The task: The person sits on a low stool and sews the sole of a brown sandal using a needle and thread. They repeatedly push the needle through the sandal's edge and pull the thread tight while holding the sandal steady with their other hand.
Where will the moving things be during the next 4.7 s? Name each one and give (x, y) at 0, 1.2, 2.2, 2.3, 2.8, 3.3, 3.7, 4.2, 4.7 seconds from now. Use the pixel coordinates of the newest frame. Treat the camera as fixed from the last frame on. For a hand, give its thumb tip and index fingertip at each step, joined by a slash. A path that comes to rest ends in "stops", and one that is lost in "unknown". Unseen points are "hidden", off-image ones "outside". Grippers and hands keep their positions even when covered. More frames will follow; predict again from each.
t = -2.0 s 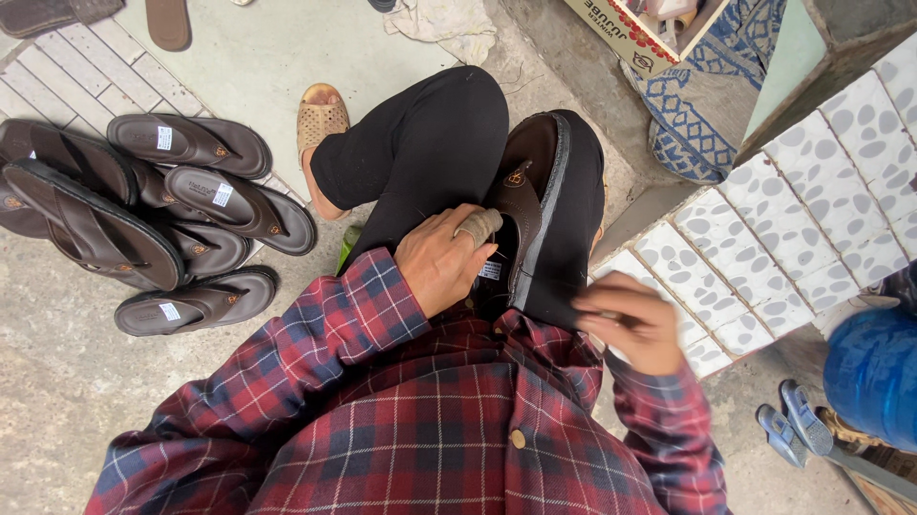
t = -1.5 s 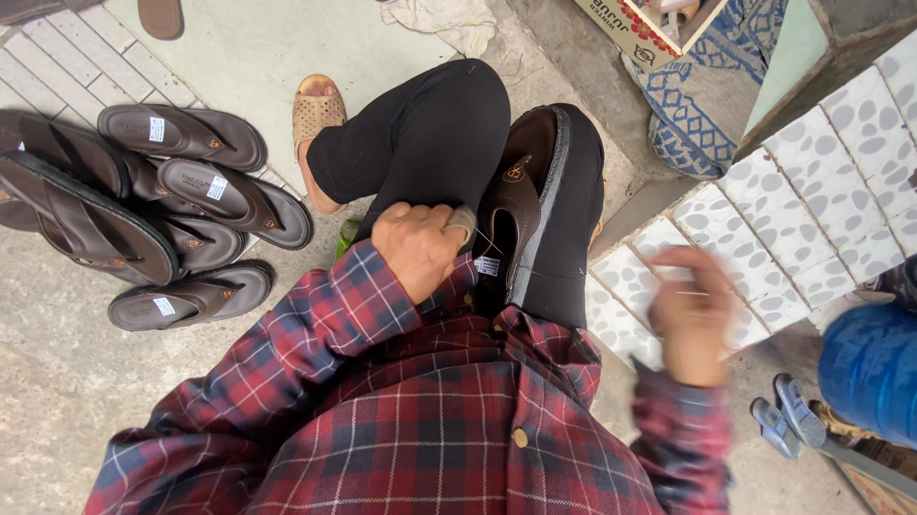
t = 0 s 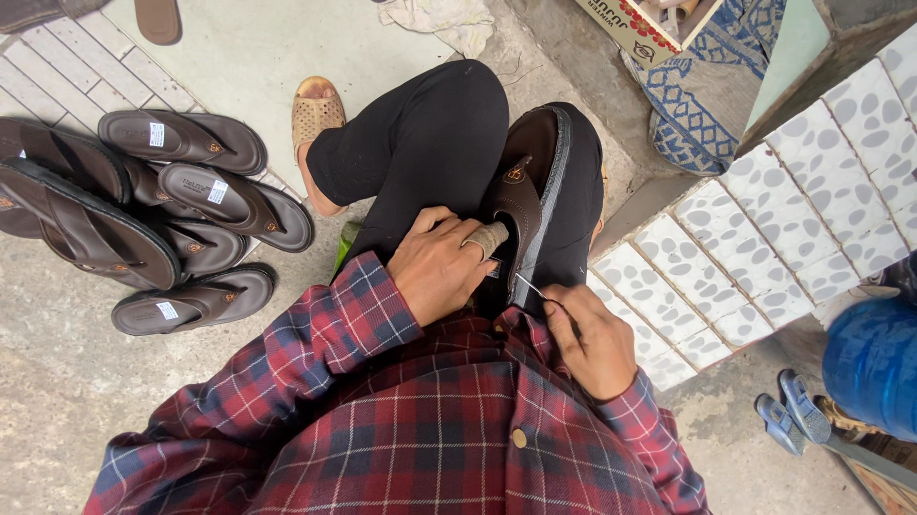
brown sandal with grey sole edge: (524, 207) (527, 207) (529, 204) (531, 202) (529, 201) (545, 206) (543, 205) (533, 207) (527, 207)
wooden-handled sewing awl: (556, 306) (555, 303) (580, 331) (591, 338) (565, 291) (597, 275) (601, 274) (605, 286) (576, 280)
thin sewing thread: (496, 255) (505, 246) (536, 272) (542, 268) (533, 273) (548, 275) (549, 275) (553, 276) (533, 270)
left hand: (496, 263)/(474, 260) (518, 256)/(480, 251) (517, 244)/(512, 230) (523, 243)/(515, 228) (508, 252)/(507, 234) (555, 258)/(541, 229) (556, 257)/(541, 230) (537, 250)/(531, 220) (491, 267)/(474, 273)
right hand: (545, 307)/(537, 291) (551, 304)/(544, 296) (555, 344)/(559, 339) (554, 343)/(561, 337) (531, 281)/(531, 275) (556, 285)/(549, 279) (564, 287)/(554, 279) (576, 283)/(568, 270) (551, 268)/(553, 259)

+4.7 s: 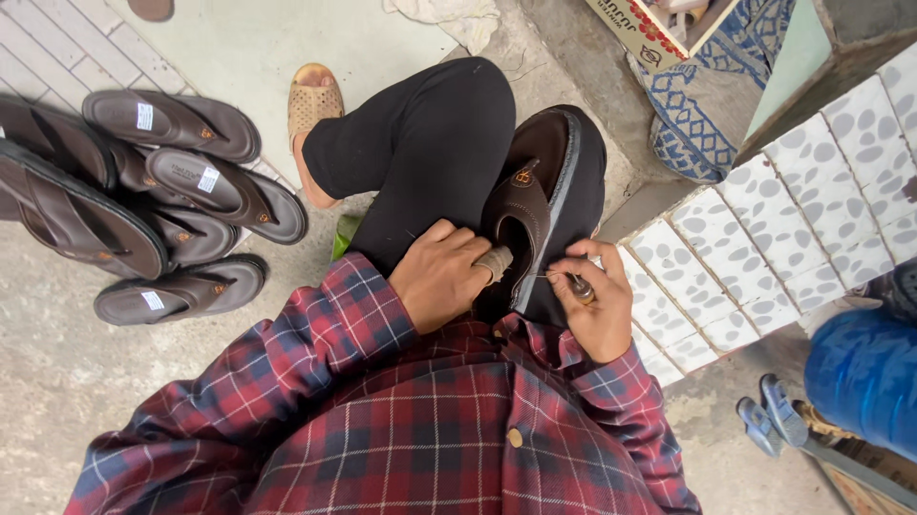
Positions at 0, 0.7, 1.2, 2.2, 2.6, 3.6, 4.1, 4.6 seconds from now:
wooden-handled sewing awl: (579, 286) (614, 293) (582, 270) (598, 273) (576, 297) (552, 288) stops
thin sewing thread: (536, 275) (544, 271) (543, 267) (549, 269) (473, 205) (468, 202) (495, 261) (501, 270)
left hand: (494, 271)/(477, 275) (475, 278)/(474, 284) (511, 279)/(488, 294) (551, 123)/(526, 124) (531, 279)/(489, 279) (517, 293)/(493, 296) (483, 258)/(471, 271) (526, 287)/(522, 286)
right hand: (554, 272)/(556, 264) (581, 281)/(595, 243) (542, 276)/(547, 271) (573, 279)/(575, 253) (562, 307)/(555, 266) (545, 297)/(525, 270) stops

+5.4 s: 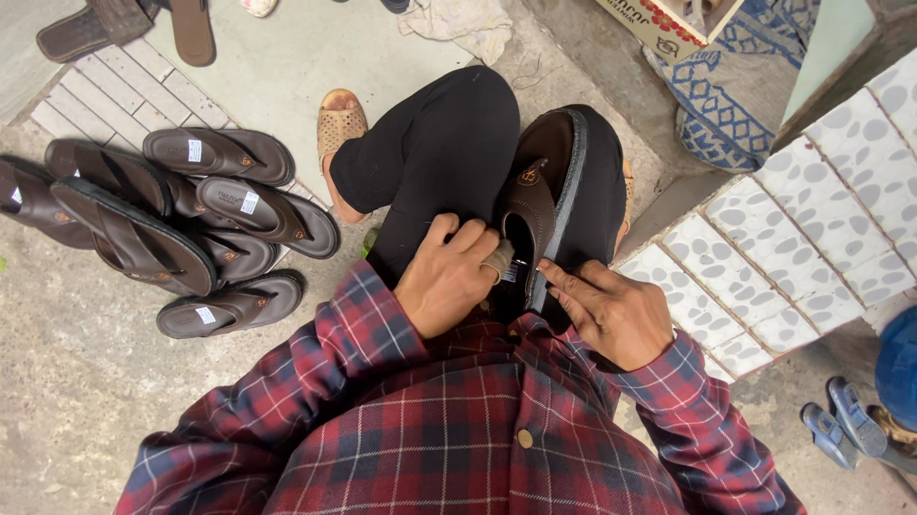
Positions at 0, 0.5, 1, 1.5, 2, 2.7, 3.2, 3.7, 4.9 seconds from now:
wooden-handled sewing awl: (556, 282) (556, 280) (553, 279) (604, 305) (577, 297) (578, 297) (756, 307) (584, 285) (623, 259)
thin sewing thread: (504, 263) (514, 274) (509, 263) (558, 271) (551, 270) (532, 267) (615, 257) (499, 242) (445, 208)
left hand: (488, 255)/(492, 259) (526, 289)/(528, 299) (516, 280)/(510, 277) (513, 275)/(512, 273) (509, 341)/(519, 327) (501, 284)/(496, 255) (486, 284)/(485, 297) (461, 188)/(484, 235) (409, 167)/(371, 154)
right hand: (560, 290)/(537, 267) (559, 290)/(536, 268) (562, 294)/(533, 267) (614, 321)/(590, 294) (574, 310)/(565, 292) (571, 307)/(563, 287) (793, 265)/(788, 258) (557, 288)/(551, 281) (616, 273)/(619, 240)

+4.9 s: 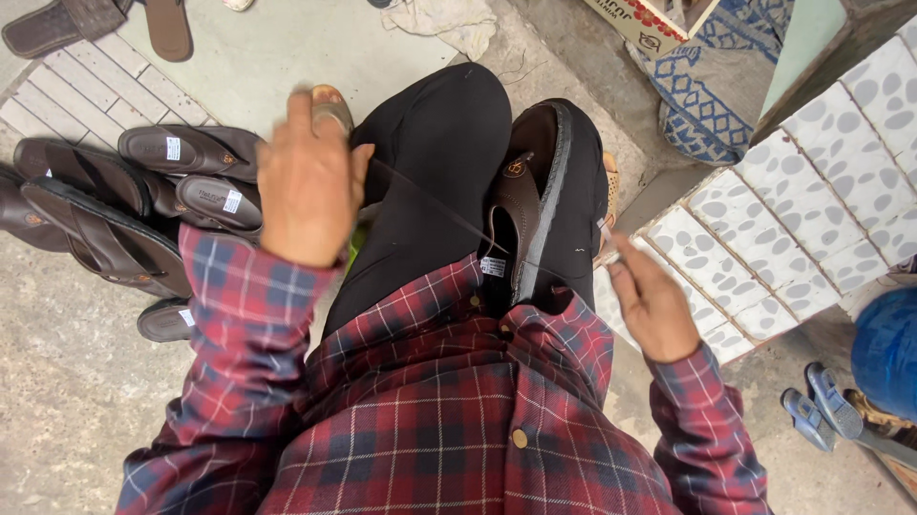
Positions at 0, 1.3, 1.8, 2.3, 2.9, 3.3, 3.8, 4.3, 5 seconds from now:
wooden-handled sewing awl: (613, 252) (564, 270) (565, 272) (553, 271) (551, 267) (552, 268) (627, 293) (576, 290) (607, 287)
thin sewing thread: (437, 205) (451, 215) (461, 213) (464, 226) (504, 259) (467, 238) (557, 268) (541, 275) (565, 271)
left hand: (400, 163)/(361, 151) (522, 333)/(499, 310) (519, 328)/(500, 313) (498, 295)/(489, 297) (501, 261)/(497, 264) (510, 266)/(500, 273) (501, 266)/(495, 274) (498, 273)/(482, 282) (566, 264)/(553, 238)
right hand: (607, 266)/(609, 234) (583, 286)/(550, 267) (571, 280)/(546, 260) (553, 281)/(533, 260) (554, 280)/(532, 259) (554, 281)/(531, 261) (651, 311)/(610, 275) (542, 296)/(544, 287) (576, 290)/(577, 286)

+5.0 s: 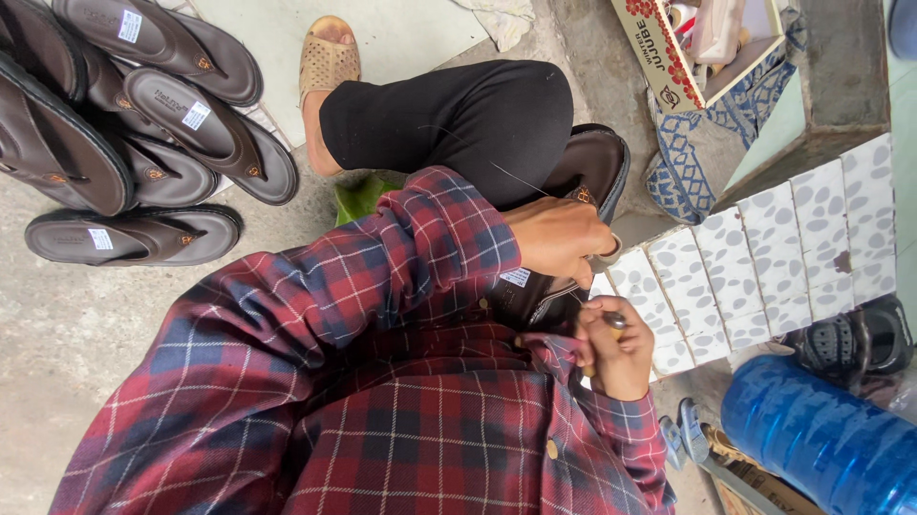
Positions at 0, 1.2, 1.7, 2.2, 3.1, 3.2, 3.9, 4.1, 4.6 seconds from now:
wooden-handled sewing awl: (613, 319) (616, 333) (622, 340) (666, 335) (588, 329) (593, 332) (600, 295) (600, 301) (587, 312)
thin sewing thread: (579, 295) (574, 308) (590, 313) (603, 299) (521, 264) (523, 265) (568, 285) (560, 282) (510, 228)
left hand: (585, 289)/(578, 261) (588, 292)/(595, 266) (588, 292)/(590, 263) (572, 274)/(562, 257) (457, 288)/(445, 299) (452, 284)/(441, 297) (523, 312)/(492, 297) (480, 299)/(461, 302) (456, 249)/(441, 247)
right hand: (583, 314)/(584, 311) (582, 320)/(582, 316) (604, 334)/(599, 325) (640, 332)/(655, 299) (579, 342)/(578, 315) (585, 346)/(583, 319) (569, 290)/(583, 275) (566, 298)/(580, 282) (560, 304)/(562, 298)

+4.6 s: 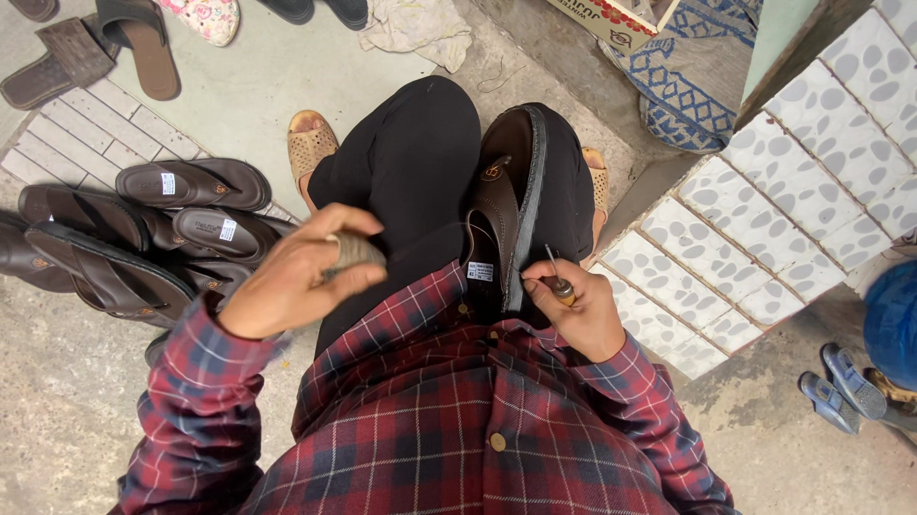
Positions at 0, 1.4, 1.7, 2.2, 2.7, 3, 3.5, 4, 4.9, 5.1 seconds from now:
brown sandal with grey sole edge: (503, 207) (508, 206) (509, 205) (515, 205) stops
wooden-handled sewing awl: (560, 285) (554, 274) (545, 276) (544, 272) (551, 272) (549, 270) (538, 270) (539, 269) (541, 270) (580, 275)
thin sewing thread: (437, 233) (469, 243) (476, 260) (479, 260) (490, 269) (488, 265) (420, 264) (479, 261) (496, 256) (537, 265)
left hand: (375, 269)/(367, 272) (484, 306)/(463, 276) (495, 322)/(485, 294) (490, 326)/(468, 322) (491, 325)/(478, 323) (481, 320)/(476, 324) (393, 244)/(382, 237) (469, 290)/(457, 304) (498, 271)/(482, 273) (497, 265)/(480, 272)
right hand: (531, 285)/(528, 279) (555, 285)/(539, 247) (555, 293)/(530, 263) (569, 291)/(532, 260) (563, 281)/(531, 263) (554, 277)/(529, 259) (540, 281)/(519, 259) (542, 279)/(518, 262) (551, 284)/(518, 262) (611, 292)/(567, 267)

